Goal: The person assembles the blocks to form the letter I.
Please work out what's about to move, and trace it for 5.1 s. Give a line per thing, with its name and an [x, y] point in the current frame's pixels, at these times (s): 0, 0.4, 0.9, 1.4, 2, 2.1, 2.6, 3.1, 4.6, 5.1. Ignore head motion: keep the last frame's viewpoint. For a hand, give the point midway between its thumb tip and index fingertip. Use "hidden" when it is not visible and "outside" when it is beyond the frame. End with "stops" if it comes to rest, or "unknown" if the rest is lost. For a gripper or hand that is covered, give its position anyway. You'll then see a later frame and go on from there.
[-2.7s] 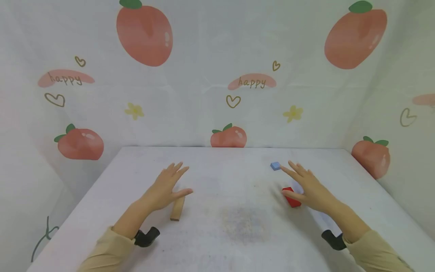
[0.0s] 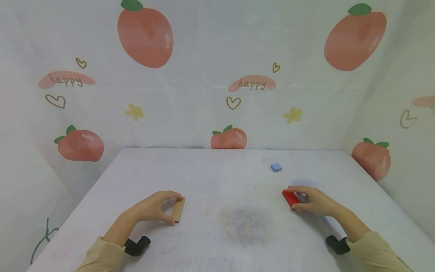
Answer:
long plain wooden block: [177, 209] [179, 209] [184, 205] [193, 200] [207, 196] [209, 196] [220, 193] [232, 193] [243, 191] [244, 191]
left hand: [176, 212] [177, 211] [182, 208] [192, 205] [206, 201] [209, 201] [219, 198] [232, 197] [244, 195] [245, 195]

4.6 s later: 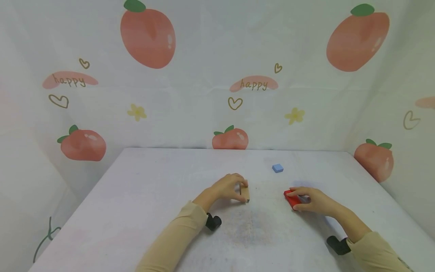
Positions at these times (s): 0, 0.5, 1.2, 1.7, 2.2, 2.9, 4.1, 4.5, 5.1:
red rectangular block: [293, 199] [293, 199] [293, 199] [293, 199] [293, 200] [293, 200] [288, 199] [283, 200] [276, 201]
right hand: [290, 204] [290, 204] [289, 205] [289, 205] [291, 203] [295, 203] [290, 201] [284, 202] [277, 203]

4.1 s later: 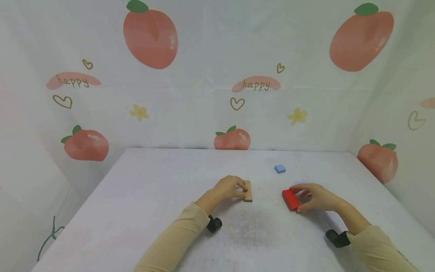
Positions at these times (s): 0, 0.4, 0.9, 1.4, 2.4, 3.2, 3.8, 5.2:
red rectangular block: [291, 199] [285, 201] [279, 202] [273, 204] [264, 209] [261, 211] [259, 212] [253, 210]
right hand: [293, 202] [287, 203] [280, 204] [273, 206] [265, 211] [262, 213] [260, 214] [253, 214]

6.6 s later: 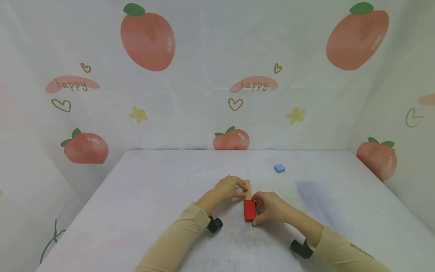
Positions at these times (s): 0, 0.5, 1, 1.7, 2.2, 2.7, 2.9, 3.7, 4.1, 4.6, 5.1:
right hand: [251, 215] [253, 213] [253, 214] [252, 213] [252, 213] [252, 212] [255, 208] [278, 186] [284, 180] [284, 174] [282, 172]

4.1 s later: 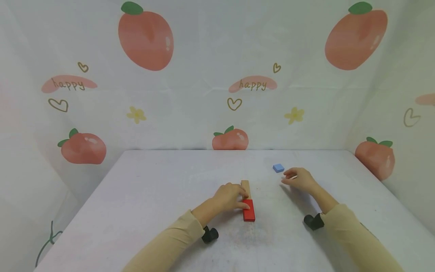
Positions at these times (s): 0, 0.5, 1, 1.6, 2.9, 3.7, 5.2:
small blue square block: [278, 168] [278, 168] [278, 168] [278, 168] [276, 168] [274, 171] [266, 175]
right hand: [283, 180] [283, 174] [281, 171] [281, 171] [280, 171] [277, 174] [268, 178]

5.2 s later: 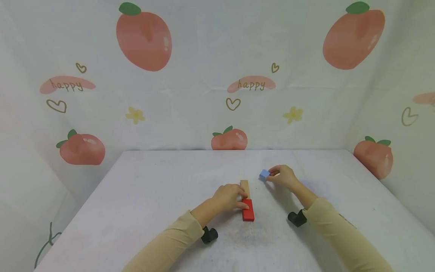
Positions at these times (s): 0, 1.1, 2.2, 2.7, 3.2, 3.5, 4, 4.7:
small blue square block: [264, 175] [257, 175] [250, 174] [248, 174] [246, 174] [245, 174] stops
right hand: [267, 177] [260, 177] [252, 175] [251, 175] [248, 175] stops

